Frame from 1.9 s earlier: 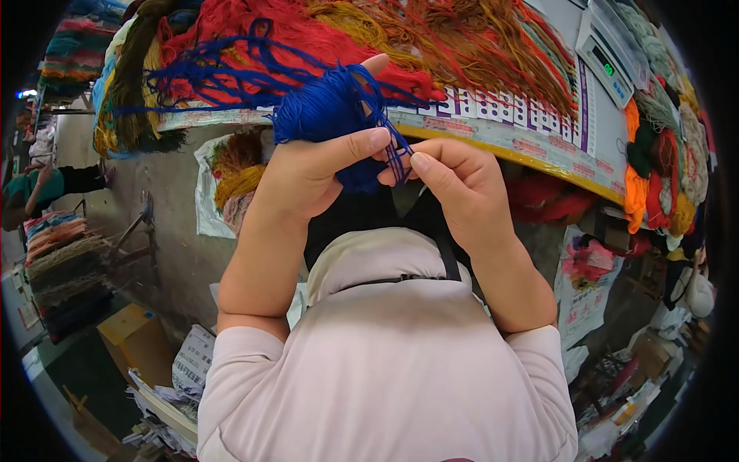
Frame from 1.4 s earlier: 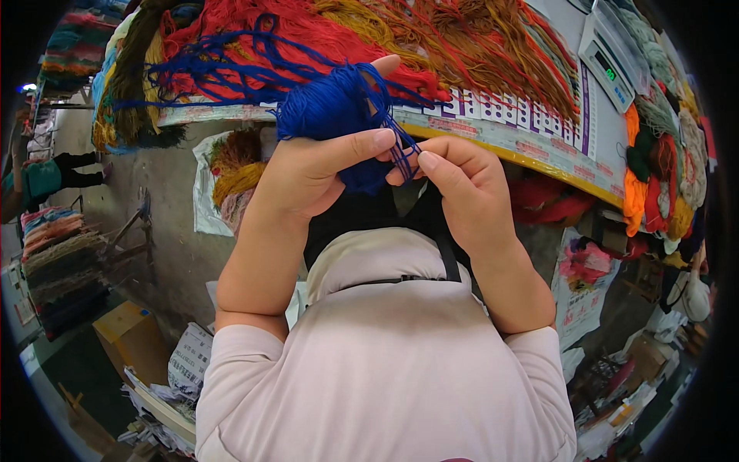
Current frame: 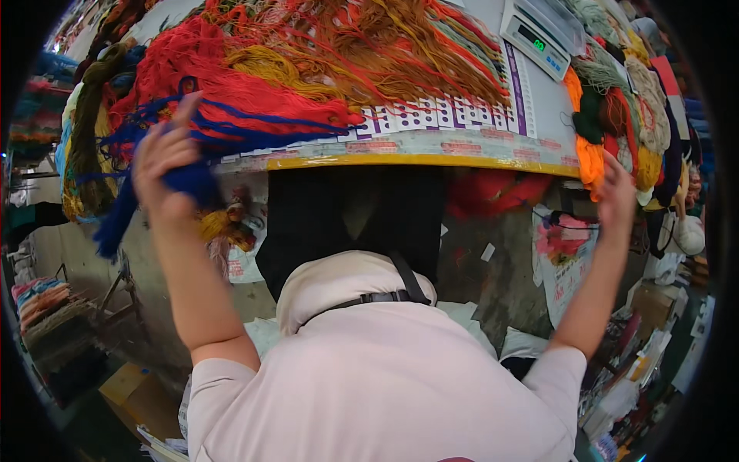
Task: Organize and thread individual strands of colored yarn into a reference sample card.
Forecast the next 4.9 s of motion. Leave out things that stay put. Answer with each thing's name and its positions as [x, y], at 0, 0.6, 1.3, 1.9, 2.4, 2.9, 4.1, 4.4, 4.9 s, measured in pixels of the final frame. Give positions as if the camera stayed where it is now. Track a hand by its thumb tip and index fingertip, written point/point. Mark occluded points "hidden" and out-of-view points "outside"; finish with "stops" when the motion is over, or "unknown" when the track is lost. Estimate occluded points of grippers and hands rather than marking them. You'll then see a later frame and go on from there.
blue yarn skein: [191, 179] [312, 133] [306, 129] [295, 110] [183, 120] [335, 131] [309, 119] [278, 120] [277, 171]
blue yarn strand: hidden [470, 111] [387, 123] [378, 121] [300, 110] hidden hidden hidden hidden
left hand: [156, 131]/[186, 101] [382, 130]/[386, 139] [306, 95]/[314, 91] [331, 97]/[325, 109] [215, 85]/[215, 81] [382, 132]/[373, 124] [342, 118]/[338, 105] [302, 110]/[306, 105] [285, 146]/[331, 120]
right hand: [614, 163]/[606, 151] [396, 124]/[396, 123] [402, 132]/[395, 123] [404, 126]/[404, 117] [404, 125]/[404, 119] [402, 127]/[400, 117] [388, 131]/[392, 117] [387, 138]/[390, 118] [332, 197]/[330, 194]

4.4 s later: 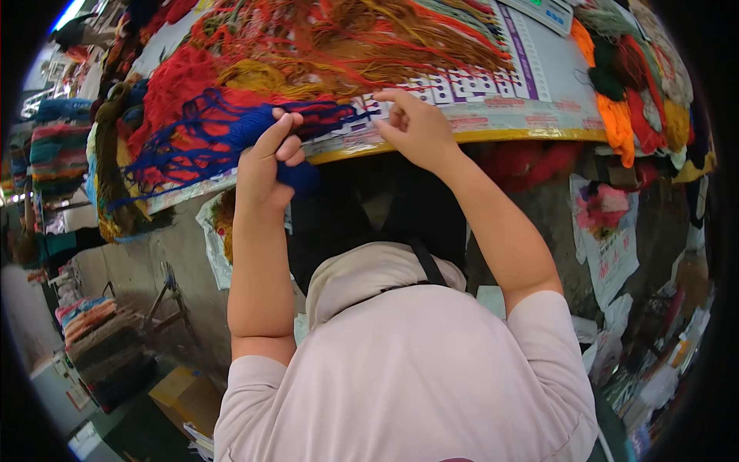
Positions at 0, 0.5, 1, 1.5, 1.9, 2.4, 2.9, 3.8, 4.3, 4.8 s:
blue yarn skein: [263, 129] [256, 181] [234, 185] [233, 182] [238, 180] [232, 181] [214, 200] [337, 122] [339, 120] [331, 115]
blue yarn strand: hidden hidden [291, 189] [297, 193] [309, 177] [300, 179] [390, 183] [483, 100] [475, 100] [407, 103]
left hand: [285, 115]/[288, 109] [255, 158]/[297, 123] [255, 186]/[273, 134] [265, 185]/[277, 132] [245, 171]/[281, 121] [285, 197]/[256, 116] [210, 238]/[217, 227] [395, 116]/[399, 112] [398, 106]/[404, 117] [378, 96]/[383, 103]
right hand: [381, 125]/[381, 104] [314, 196]/[315, 193] [308, 199]/[303, 202] [312, 202]/[301, 193] [303, 203]/[305, 192] [306, 196]/[312, 199] [515, 174]/[514, 170] [410, 103]/[411, 103] [413, 109]/[413, 105] [418, 111]/[411, 102]

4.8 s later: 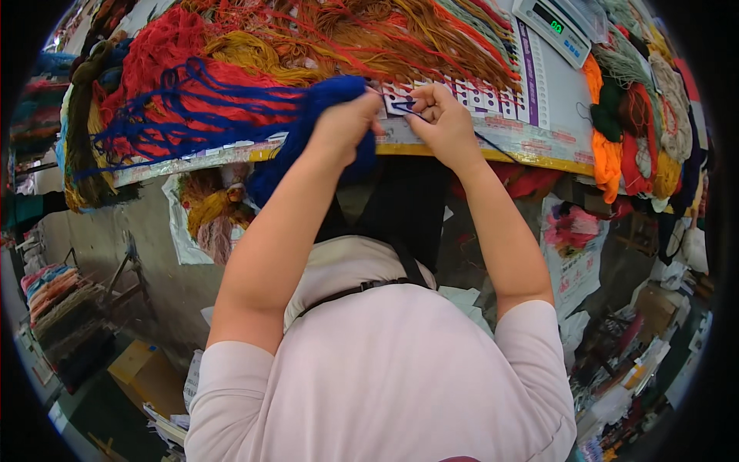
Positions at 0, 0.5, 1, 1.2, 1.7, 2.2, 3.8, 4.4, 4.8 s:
blue yarn skein: [321, 106] [321, 89] [184, 132] [166, 122] [261, 145] [251, 154] [237, 150] [215, 141] [127, 163]
blue yarn strand: [404, 106] [395, 101] [273, 85] hidden hidden hidden hidden hidden hidden
blue yarn strand: hidden hidden hidden hidden hidden [306, 149] [321, 152] [363, 185] [611, 249]
left hand: [376, 94]/[379, 103] [364, 92]/[363, 82] [171, 66]/[168, 73] [149, 76]/[154, 67] [270, 122]/[326, 95] [274, 135]/[332, 106] [256, 135]/[306, 85] [241, 168]/[254, 149] [86, 144]/[85, 141]
right hand: [413, 116]/[408, 104] [411, 107]/[414, 103] [406, 105]/[407, 100] [403, 104]/[404, 103] [332, 163]/[323, 166] [317, 170]/[309, 166] [310, 185]/[308, 171] [414, 193]/[416, 194] [675, 268]/[674, 259]

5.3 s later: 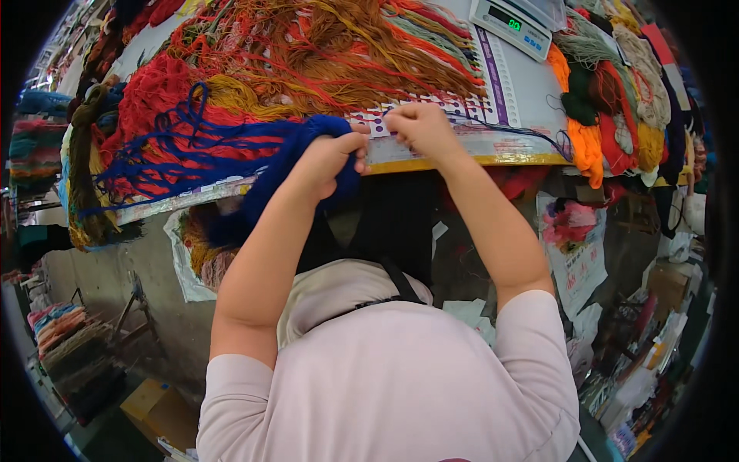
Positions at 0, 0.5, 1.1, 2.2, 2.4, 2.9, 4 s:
blue yarn skein: [303, 141] [318, 135] [290, 135] [251, 159] [238, 171] [224, 172] [138, 208]
blue yarn strand: [479, 122] [463, 120] [361, 122] hidden hidden hidden hidden
blue yarn strand: hidden hidden hidden hidden [290, 180] [299, 194] [629, 230]
left hand: [368, 137]/[373, 133] [381, 129]/[380, 147] [291, 91]/[299, 90] [265, 146]/[307, 107] [250, 154]/[298, 111] [273, 177]/[288, 118] [80, 186]/[85, 154]
right hand: [387, 118]/[389, 126] [390, 128]/[391, 127] [395, 130]/[398, 127] [308, 179]/[310, 160] [309, 190]/[307, 192] [313, 188]/[300, 200] [671, 225]/[670, 215]

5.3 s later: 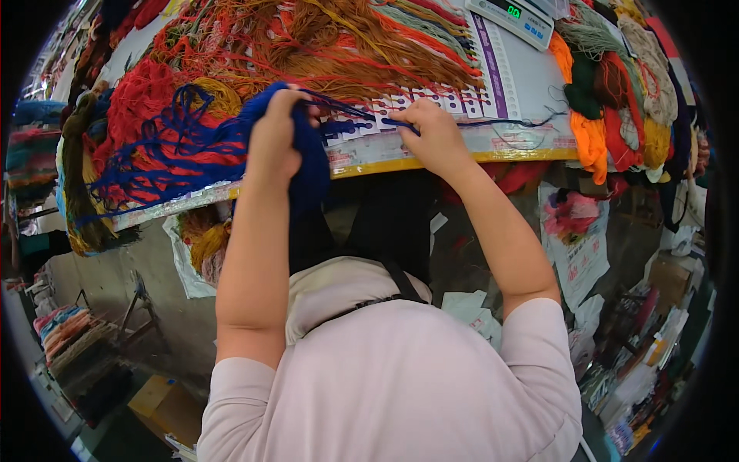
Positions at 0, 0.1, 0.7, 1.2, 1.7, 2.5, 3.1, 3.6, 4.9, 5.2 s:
blue yarn skein: [294, 133] [286, 131] [243, 123] [225, 159] [223, 188] [218, 193] [207, 197] [201, 175] [341, 120] [343, 118]
blue yarn strand: [387, 119] [381, 118] [359, 116] hidden hidden hidden hidden hidden hidden hidden
blue yarn strand: hidden hidden hidden hidden [285, 183] [294, 191] [285, 196] [284, 185] [491, 89] [479, 91]
left hand: [298, 90]/[301, 91] [287, 91]/[292, 90] [285, 91]/[279, 98] [213, 114]/[237, 89] [240, 181]/[284, 126] [226, 177]/[280, 124] [192, 163]/[257, 107] [240, 197]/[240, 111] [399, 129]/[401, 137] [406, 118]/[405, 133]
right hand: [404, 130]/[396, 116] [402, 128]/[396, 116] [405, 117]/[404, 108] [367, 130]/[371, 120] [307, 199]/[297, 203] [282, 222]/[278, 194] [287, 227]/[297, 214] [307, 205]/[304, 201] [415, 116]/[415, 115] [418, 122]/[415, 117]

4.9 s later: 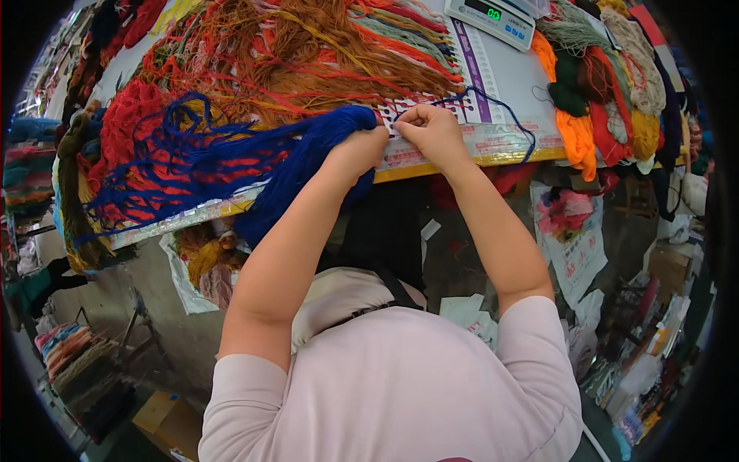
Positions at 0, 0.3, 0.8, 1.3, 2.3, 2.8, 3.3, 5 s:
blue yarn skein: [326, 133] [326, 131] [293, 136] [266, 122] [233, 191] [213, 202] [199, 209] [120, 220]
blue yarn strand: [473, 92] [461, 95] [355, 118] [368, 123] hidden hidden hidden hidden
blue yarn strand: hidden hidden hidden hidden [294, 186] [296, 200] [288, 212] [505, 234]
left hand: [383, 138]/[386, 146] [389, 127]/[389, 142] [296, 95]/[303, 96] [302, 98]/[302, 113] [256, 169]/[305, 146] [272, 211]/[269, 124] [257, 212]/[250, 133] [74, 205]/[72, 203]
right hand: [398, 124]/[399, 123] [401, 131]/[398, 126] [403, 134]/[404, 130] [398, 129]/[399, 120] [312, 196]/[299, 198] [314, 206]/[303, 210] [310, 211]/[296, 213] [670, 255]/[669, 251]

